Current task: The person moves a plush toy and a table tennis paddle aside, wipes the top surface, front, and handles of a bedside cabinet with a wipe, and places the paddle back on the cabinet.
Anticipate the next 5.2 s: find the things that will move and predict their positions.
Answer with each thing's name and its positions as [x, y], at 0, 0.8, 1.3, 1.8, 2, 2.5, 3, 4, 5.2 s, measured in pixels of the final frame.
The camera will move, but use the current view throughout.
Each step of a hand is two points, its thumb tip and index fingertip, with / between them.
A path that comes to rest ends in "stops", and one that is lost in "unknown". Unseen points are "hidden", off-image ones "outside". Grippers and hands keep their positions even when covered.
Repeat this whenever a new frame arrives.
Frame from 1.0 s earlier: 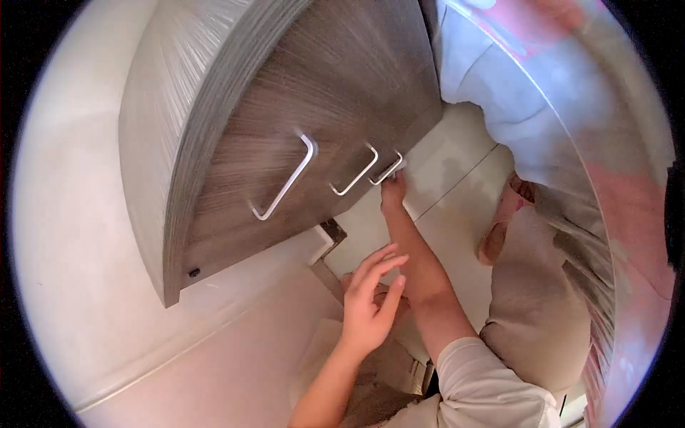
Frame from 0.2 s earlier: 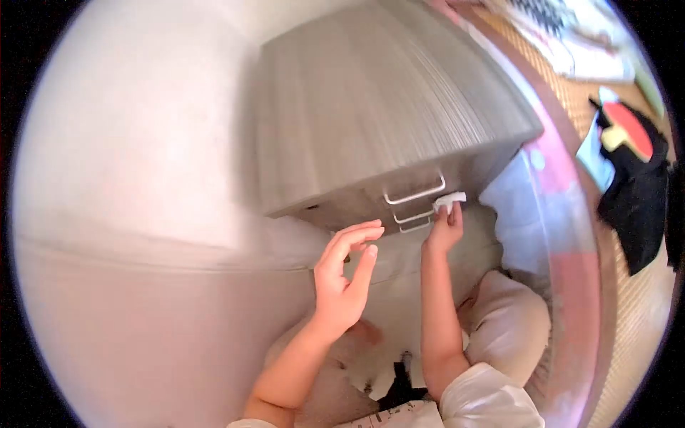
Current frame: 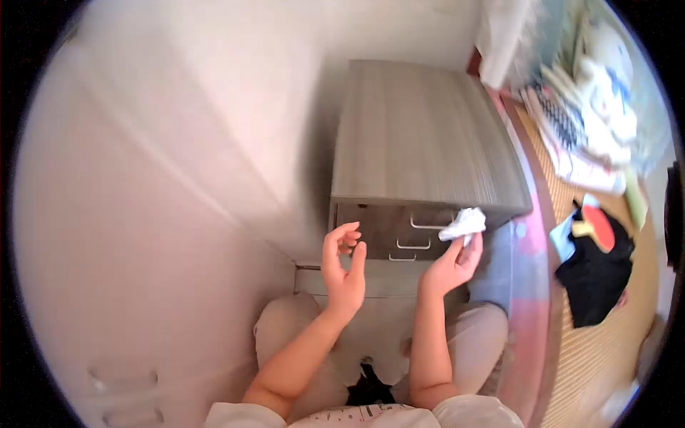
white wipe: [463, 224] [406, 186] [495, 190] [477, 181] [478, 181] [576, 239] [466, 183] [498, 179] [490, 171]
red table tennis paddle: [595, 228] [595, 228] [595, 228] [595, 228] [595, 228] [598, 226] [474, 120] [438, 150] [438, 150]
left hand: [365, 247]/[361, 229] [357, 221]/[330, 195] [374, 230]/[348, 201] [431, 214]/[446, 154] [443, 213]/[463, 152] [444, 212]/[468, 158] [448, 209]/[446, 132] [435, 185]/[418, 132] [397, 158]/[372, 129]
right hand: [459, 235]/[474, 225] [409, 203]/[407, 187] [487, 202]/[495, 191] [472, 215]/[464, 163] [469, 213]/[467, 162] [580, 245]/[578, 229] [478, 181]/[468, 162] [495, 198]/[484, 154] [489, 173]/[481, 155]

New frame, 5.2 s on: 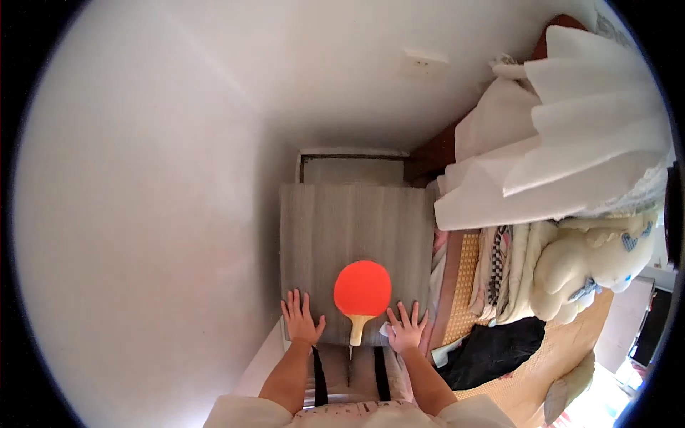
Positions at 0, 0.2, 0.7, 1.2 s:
white wipe: [386, 330] [391, 323] [389, 200] [392, 161]
gray wooden bedside cabinet: [356, 262] [358, 263] [359, 231] [355, 193]
left hand: [322, 316]/[305, 293] [324, 315]/[305, 292] [338, 202]/[320, 176] [341, 160]/[323, 135]
right hand: [389, 326]/[388, 310] [393, 317]/[393, 300] [392, 196]/[399, 175] [393, 157]/[399, 138]

